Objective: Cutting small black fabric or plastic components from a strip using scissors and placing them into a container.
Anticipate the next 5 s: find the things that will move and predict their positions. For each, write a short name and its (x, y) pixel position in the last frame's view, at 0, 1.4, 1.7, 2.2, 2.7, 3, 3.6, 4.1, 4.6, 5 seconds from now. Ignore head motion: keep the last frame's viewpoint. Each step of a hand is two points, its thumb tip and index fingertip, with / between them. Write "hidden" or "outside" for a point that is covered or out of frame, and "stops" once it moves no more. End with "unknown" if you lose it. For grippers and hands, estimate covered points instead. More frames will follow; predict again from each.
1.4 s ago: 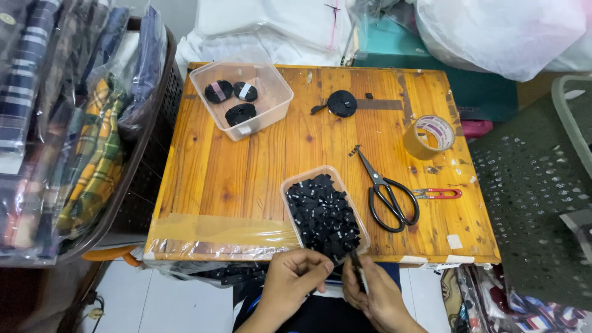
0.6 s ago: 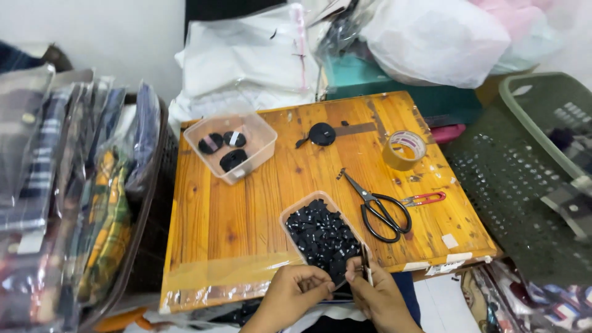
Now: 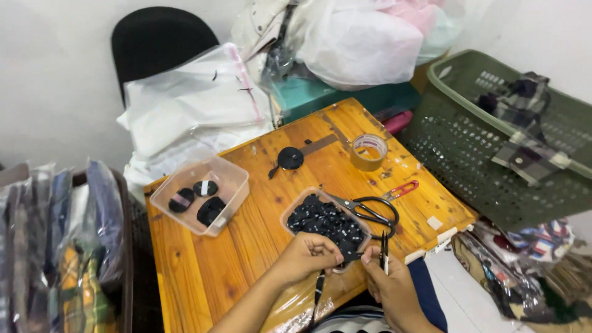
small black thread snips: (384, 253) (351, 290) (351, 288) (344, 283) stops
black label strip: (321, 277) (303, 293) (310, 299) (309, 303) (309, 304) (312, 310) (307, 307) (309, 303) stops
left hand: (342, 260)/(342, 259) (320, 261)/(325, 262) (328, 267)/(332, 270) (326, 271)/(331, 275) (326, 274)/(330, 278) (329, 279)/(332, 285) (323, 272)/(327, 278) stops
right hand: (365, 254)/(367, 262) (349, 278)/(344, 300) (353, 274)/(348, 298) (348, 273)/(344, 300) (349, 272)/(346, 300) (348, 275)/(347, 303) stops

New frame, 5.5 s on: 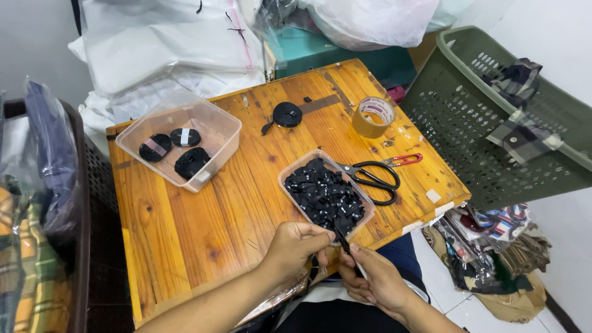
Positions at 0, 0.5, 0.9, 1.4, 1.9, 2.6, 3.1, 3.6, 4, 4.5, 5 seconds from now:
small black thread snips: (348, 250) (348, 248) (359, 252) (354, 254) (368, 247) (388, 220) (383, 223) (378, 230) (394, 235) (361, 260) (358, 257)
black label strip: (314, 264) (313, 263) (311, 263) (305, 260) (310, 260) (314, 262) (315, 265) (314, 271) (313, 274) (313, 276) (316, 279)
left hand: (333, 235)/(336, 242) (333, 234)/(335, 241) (330, 230)/(333, 235) (325, 221)/(329, 225) (330, 225)/(333, 231) (332, 227)/(334, 235) (335, 232)/(337, 238) (342, 236)/(344, 245) (340, 239)/(343, 242) (340, 241)/(343, 241) (343, 240)/(347, 246)
right hand: (351, 242)/(350, 267) (350, 241)/(351, 267) (358, 241)/(346, 259) (338, 254)/(335, 258) (350, 247)/(350, 213) (374, 217)/(376, 208) (366, 221)/(363, 201) (352, 227)/(350, 232) (400, 225)/(375, 238) (363, 249)/(359, 273) (360, 245)/(360, 271)

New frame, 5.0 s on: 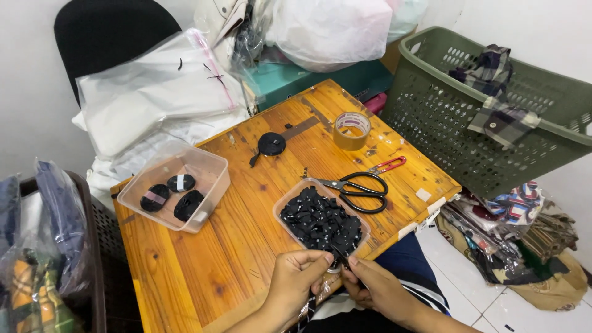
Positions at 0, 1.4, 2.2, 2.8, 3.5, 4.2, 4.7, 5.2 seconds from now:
small black thread snips: (350, 269) (367, 259) (353, 268) (349, 269) (364, 261) (354, 269) stops
left hand: (331, 256)/(337, 261) (345, 267)/(351, 271) (329, 254)/(335, 255) (334, 256)/(339, 260) (344, 267)/(351, 271) (326, 252)/(330, 254) (336, 261)/(339, 265) (335, 259)/(339, 266)
right hand: (350, 258)/(355, 283) (347, 262)/(350, 267) (352, 259)/(354, 282) (350, 259)/(355, 283) (344, 265)/(346, 269) (354, 259)/(346, 269) (350, 258)/(357, 285) (350, 259)/(361, 285)

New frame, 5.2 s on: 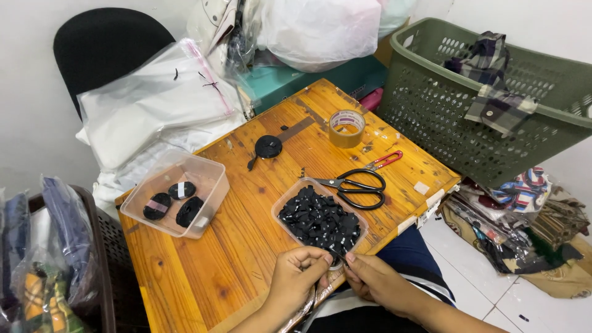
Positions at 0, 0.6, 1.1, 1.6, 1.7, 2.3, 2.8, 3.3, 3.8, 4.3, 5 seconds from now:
small black thread snips: (350, 265) (371, 246) (359, 267) (351, 265) (351, 265) (360, 255) (368, 256) (354, 263) (352, 267) (350, 265) (372, 245)
black label strip: (314, 292) (326, 292) (306, 294) (314, 293) (314, 293) (320, 293) (313, 292) (310, 291) (316, 292) (316, 292) (327, 291)
left hand: (331, 257)/(335, 263) (344, 272)/(345, 275) (321, 250)/(326, 248) (332, 258)/(337, 259) (332, 258)/(337, 258) (337, 264)/(341, 267) (331, 260)/(335, 263) (326, 252)/(332, 252) (334, 260)/(339, 260) (334, 258)/(338, 260) (344, 270)/(345, 275)
right hand: (347, 256)/(359, 281) (353, 254)/(354, 258) (356, 255)/(352, 277) (352, 252)/(355, 278) (352, 252)/(355, 278) (343, 262)/(344, 261) (370, 242)/(354, 265) (353, 250)/(358, 277) (351, 254)/(357, 282) (350, 254)/(360, 280) (353, 250)/(355, 257)

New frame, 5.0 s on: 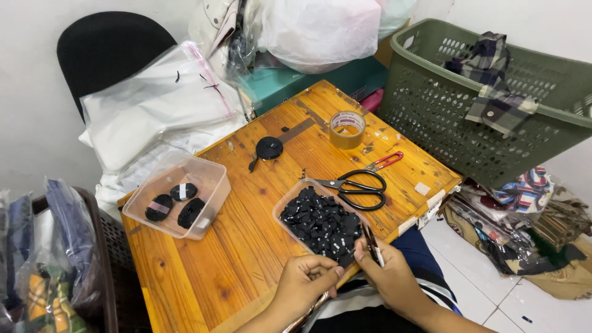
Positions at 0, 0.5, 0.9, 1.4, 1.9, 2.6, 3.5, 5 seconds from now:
small black thread snips: (373, 245) (354, 267) (350, 269) (351, 268) (351, 268) (352, 268) (360, 257) (348, 268)
black label strip: (327, 291) (313, 291) (316, 295) stops
left hand: (344, 271)/(345, 276) (331, 256)/(335, 259) (336, 262)/(340, 265) stops
right hand: (354, 251)/(356, 257) (352, 255)/(357, 282) (348, 257)/(358, 283) (350, 255)/(355, 281) (349, 256)/(358, 282) (349, 255)/(357, 283) (359, 251)/(347, 268) (349, 257)/(360, 282)

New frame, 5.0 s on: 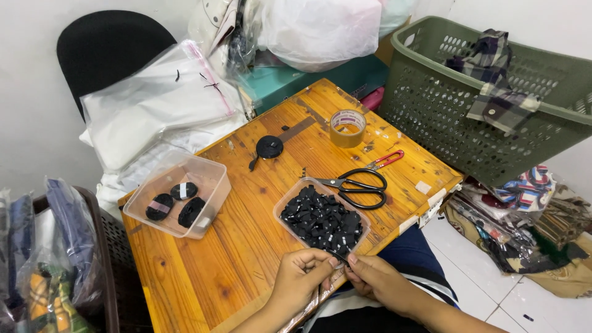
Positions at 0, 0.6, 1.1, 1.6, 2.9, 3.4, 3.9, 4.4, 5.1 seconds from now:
small black thread snips: (349, 266) (350, 267) (349, 265) (349, 265) (372, 254) (361, 261) (348, 265) (347, 265) (367, 255)
left hand: (337, 261)/(340, 267) (335, 259)/(339, 262) (336, 259)/(338, 265) (336, 259)/(339, 264) (347, 271)/(351, 274) (328, 252)/(331, 254) (336, 261)/(339, 266) (335, 260)/(339, 265) (345, 269)/(351, 277)
right hand: (349, 256)/(360, 281) (350, 255)/(359, 281) (349, 255)/(360, 281) (350, 256)/(363, 280) (348, 261)/(349, 263) (357, 247)/(346, 273) (349, 254)/(358, 281) (348, 256)/(361, 281) (346, 259)/(350, 268)

